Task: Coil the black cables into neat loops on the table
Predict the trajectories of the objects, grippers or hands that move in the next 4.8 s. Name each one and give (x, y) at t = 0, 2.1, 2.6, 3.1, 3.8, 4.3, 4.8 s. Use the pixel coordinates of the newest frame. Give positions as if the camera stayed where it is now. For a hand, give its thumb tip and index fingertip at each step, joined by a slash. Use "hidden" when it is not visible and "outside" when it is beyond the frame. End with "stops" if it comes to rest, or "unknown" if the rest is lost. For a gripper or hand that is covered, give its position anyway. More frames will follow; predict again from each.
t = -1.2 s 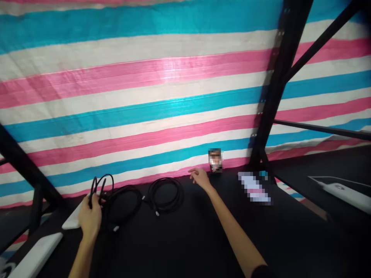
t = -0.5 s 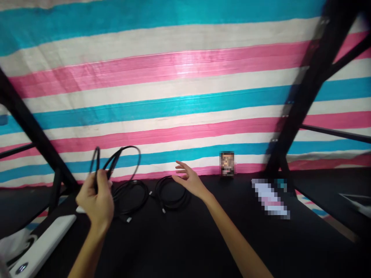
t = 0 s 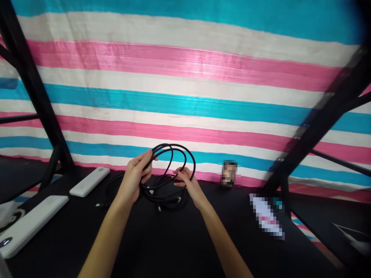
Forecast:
black cable: (168, 171) (133, 184) (165, 169) (171, 180) (174, 181) (188, 166) (187, 171)
left hand: (153, 151)/(157, 161) (98, 168)/(105, 176) unknown

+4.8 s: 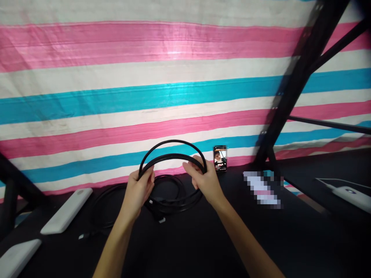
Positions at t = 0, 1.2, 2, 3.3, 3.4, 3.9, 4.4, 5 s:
black cable: (173, 171) (167, 191) (181, 165) (175, 167) (176, 169) (189, 167) (186, 190) (165, 171)
left hand: (156, 164)/(152, 182) (159, 179)/(157, 182) (143, 173)/(148, 196) (160, 167)/(172, 179) (159, 166)/(168, 174) (152, 160)/(153, 168) (162, 165)/(166, 179) (148, 164)/(136, 181)
right hand: (182, 163)/(190, 170) (178, 180)/(186, 200) (192, 156)/(200, 170) (198, 165)/(211, 184) (199, 160)/(211, 179) (210, 156)/(224, 164) (191, 174)/(210, 181) (182, 162)/(188, 170)

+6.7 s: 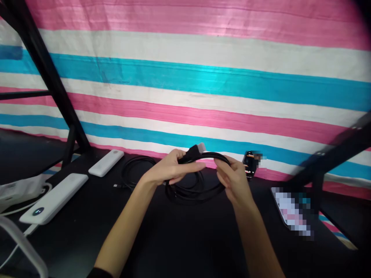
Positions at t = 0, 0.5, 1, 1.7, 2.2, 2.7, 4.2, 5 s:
black cable: (197, 175) (189, 161) (185, 171) (184, 178) stops
black cable: (138, 171) (138, 171) (138, 171) (138, 171) (135, 172) (127, 163) (222, 159) (206, 171)
left hand: (207, 164)/(184, 172) (203, 172)/(200, 166) (200, 185)/(195, 176) (164, 171)/(157, 165) (161, 163)/(158, 162) (148, 146)/(142, 145) (140, 145)/(131, 146) (191, 161)/(190, 162)
right hand: (212, 157)/(213, 165) (218, 151)/(203, 156) (194, 171)/(194, 165) (201, 162)/(199, 157) (201, 162)/(199, 158) (200, 162)/(198, 160) (269, 141)/(249, 145) (214, 170)/(191, 178)

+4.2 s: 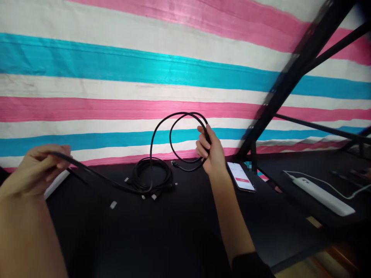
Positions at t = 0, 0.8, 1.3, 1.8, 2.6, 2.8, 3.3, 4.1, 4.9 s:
black cable: (168, 147) hidden hidden hidden hidden hidden hidden (124, 145) (128, 163)
left hand: (72, 154)/(60, 158) (133, 158)/(135, 159) (71, 133)/(77, 134) (9, 116)/(29, 122) (13, 117)/(23, 121) (90, 126)/(86, 123) (96, 129)/(94, 130) (127, 133)/(123, 157) (131, 139)/(137, 146)
right hand: (207, 122)/(195, 129) (157, 161)/(139, 177) (209, 123)/(197, 134) (238, 115)/(222, 127) (214, 125)/(204, 119) (165, 136)/(155, 130) (160, 138)/(140, 143) (186, 135)/(178, 137) (131, 162)/(143, 171)

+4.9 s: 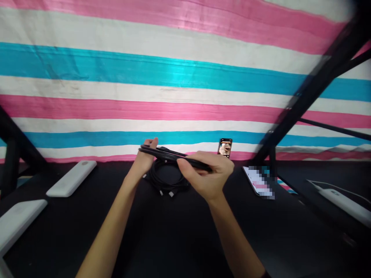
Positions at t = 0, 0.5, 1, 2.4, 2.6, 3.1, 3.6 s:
black cable: (174, 157) (172, 145) (186, 139) (170, 169) (170, 171) (167, 173) (167, 173)
left hand: (158, 138)/(160, 144) (160, 141)/(154, 135) unknown
right hand: (174, 156)/(180, 166) (190, 143)/(186, 156) (229, 124)/(215, 141) (184, 169)/(182, 169) (184, 170)/(184, 167) (184, 162)/(185, 158) (187, 164)/(189, 164)

